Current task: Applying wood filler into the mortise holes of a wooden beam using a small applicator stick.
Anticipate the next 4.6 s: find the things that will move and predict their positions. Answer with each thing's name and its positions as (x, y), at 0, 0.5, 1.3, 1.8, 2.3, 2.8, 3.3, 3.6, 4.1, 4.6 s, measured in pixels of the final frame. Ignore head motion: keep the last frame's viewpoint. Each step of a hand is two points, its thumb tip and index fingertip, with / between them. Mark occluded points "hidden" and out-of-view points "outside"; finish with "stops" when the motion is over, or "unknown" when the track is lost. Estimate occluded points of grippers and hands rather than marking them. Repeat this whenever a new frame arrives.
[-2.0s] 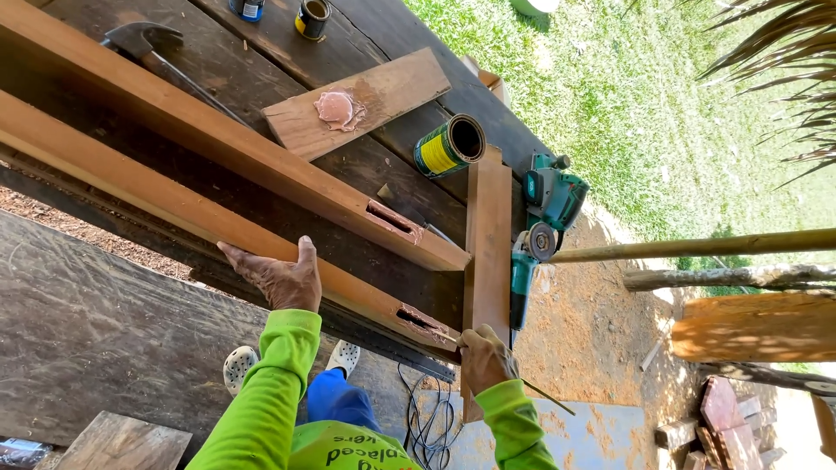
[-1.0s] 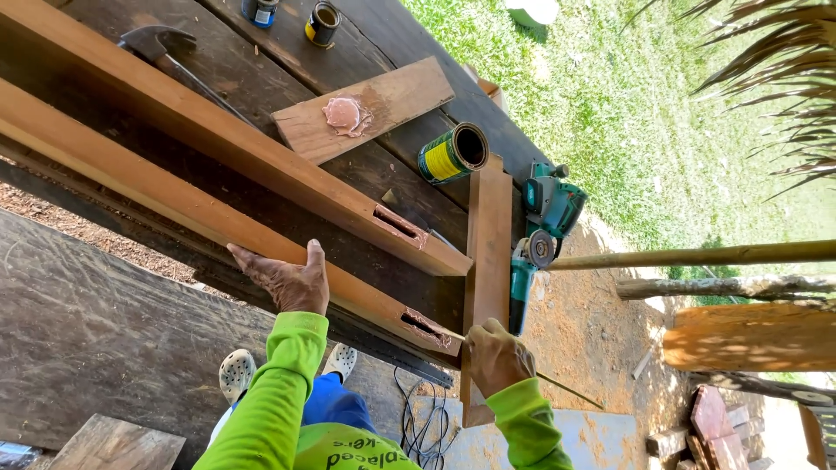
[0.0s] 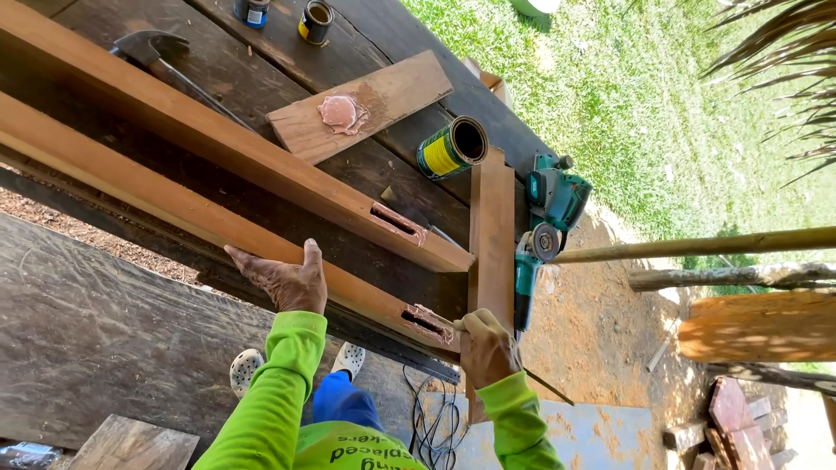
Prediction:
thin wooden applicator stick: (503, 359) (440, 403) (488, 399) (409, 397) (474, 382) (470, 293) (458, 224) (430, 202) (420, 190) (397, 190)
left hand: (311, 242)/(225, 248) (317, 249)/(227, 251) (341, 293)/(374, 250) (346, 275)/(364, 258) (344, 268)/(359, 263) (347, 286)/(369, 262) (319, 172)/(320, 140) (312, 168)/(311, 142) (330, 178)/(323, 116) (323, 181)/(325, 118)
right hand: (463, 322)/(460, 326) (445, 392)/(439, 380) (486, 396)/(477, 385) (422, 385)/(418, 375) (474, 372)/(469, 368) (471, 293)/(467, 276) (439, 209)/(439, 198) (416, 178)/(413, 177) (408, 181)/(404, 175) (387, 182)/(382, 177)

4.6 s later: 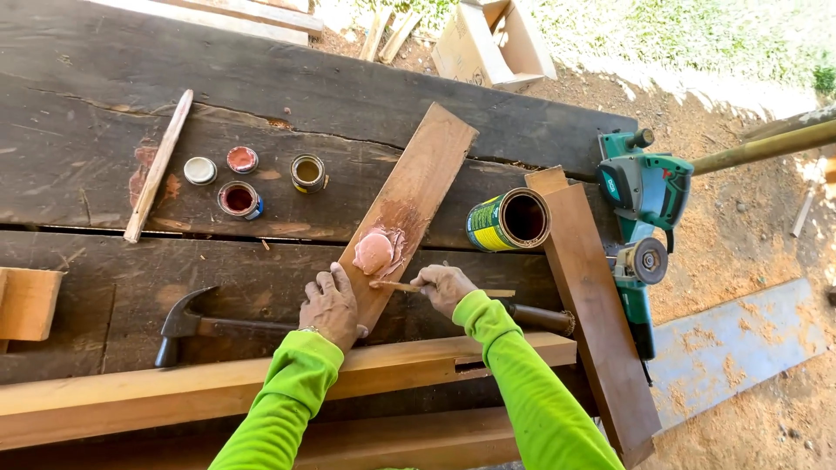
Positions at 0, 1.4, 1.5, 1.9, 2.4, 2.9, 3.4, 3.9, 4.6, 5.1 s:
thin wooden applicator stick: (443, 289) (457, 287) (474, 295) (645, 412) (659, 430) (657, 417) (645, 428) (622, 438) (626, 448) outside
left hand: (365, 334)/(330, 262) (363, 336)/(332, 265) (360, 336)/(332, 266) (429, 424)/(426, 376) outside/(435, 407) outside/(435, 414) stops
right hand: (427, 283)/(420, 281) (440, 285)/(432, 280) (458, 291)/(451, 287) (633, 421)/(630, 412) (622, 436)/(624, 434) (609, 419)/(613, 424) (594, 425)/(597, 432) (582, 439)/(577, 435) (581, 443)/(572, 435) (580, 468)/(575, 456)

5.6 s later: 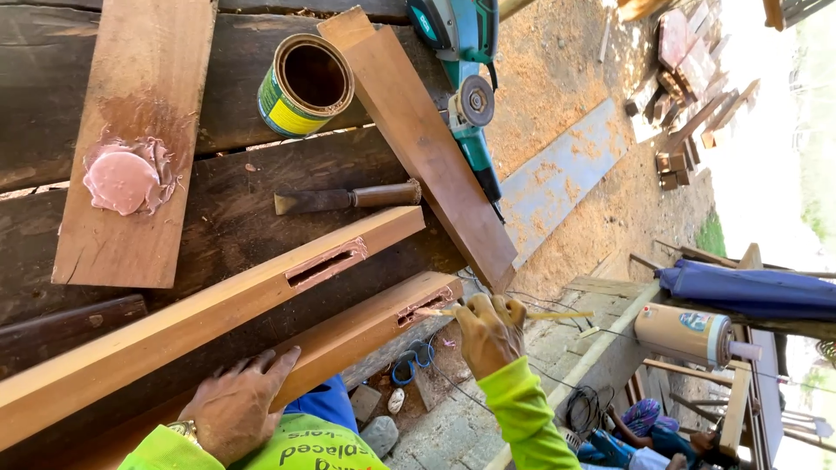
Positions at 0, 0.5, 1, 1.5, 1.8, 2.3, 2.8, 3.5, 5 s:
thin wooden applicator stick: (503, 313) (509, 336) (433, 353) (435, 361) (441, 374) (446, 363) (443, 374) (455, 381) (497, 343)
left hand: (283, 421)/(293, 346) (285, 419)/(296, 347) (279, 418)/(292, 344) (282, 406)/(295, 336) (277, 403)/(288, 335) (276, 403)/(287, 334) (277, 404)/(288, 335) (281, 405)/(288, 335) (269, 407)/(279, 339)
right hand: (461, 314)/(458, 312) (468, 335)/(464, 335) (424, 355)/(432, 335) (433, 362)/(441, 341) (434, 375)/(437, 354) (436, 370)/(437, 351) (433, 368)/(432, 346) (441, 366)/(439, 348) (480, 332)/(475, 318)

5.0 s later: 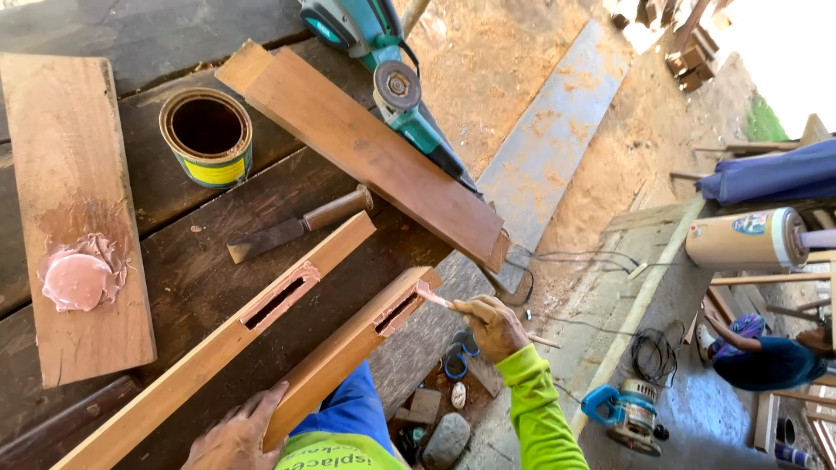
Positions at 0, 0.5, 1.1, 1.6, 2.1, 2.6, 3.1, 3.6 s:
thin wooden applicator stick: (487, 319) (498, 321) (490, 318) (478, 342) (466, 337) (431, 360) (426, 373) (369, 334)
left hand: (285, 446)/(279, 380) (289, 446)/(280, 378) (285, 445)/(280, 375) (283, 447)/(280, 376) (287, 445)/(277, 377) (285, 446)/(280, 376) (291, 445)/(285, 375) (279, 467)/(260, 404)
right hand: (468, 313)/(457, 301) (475, 311)/(467, 303) (469, 317)/(460, 310) (461, 333)/(451, 320) (455, 333)/(448, 321) (435, 349)/(428, 340) (425, 368)/(417, 355) (371, 330)/(358, 320)

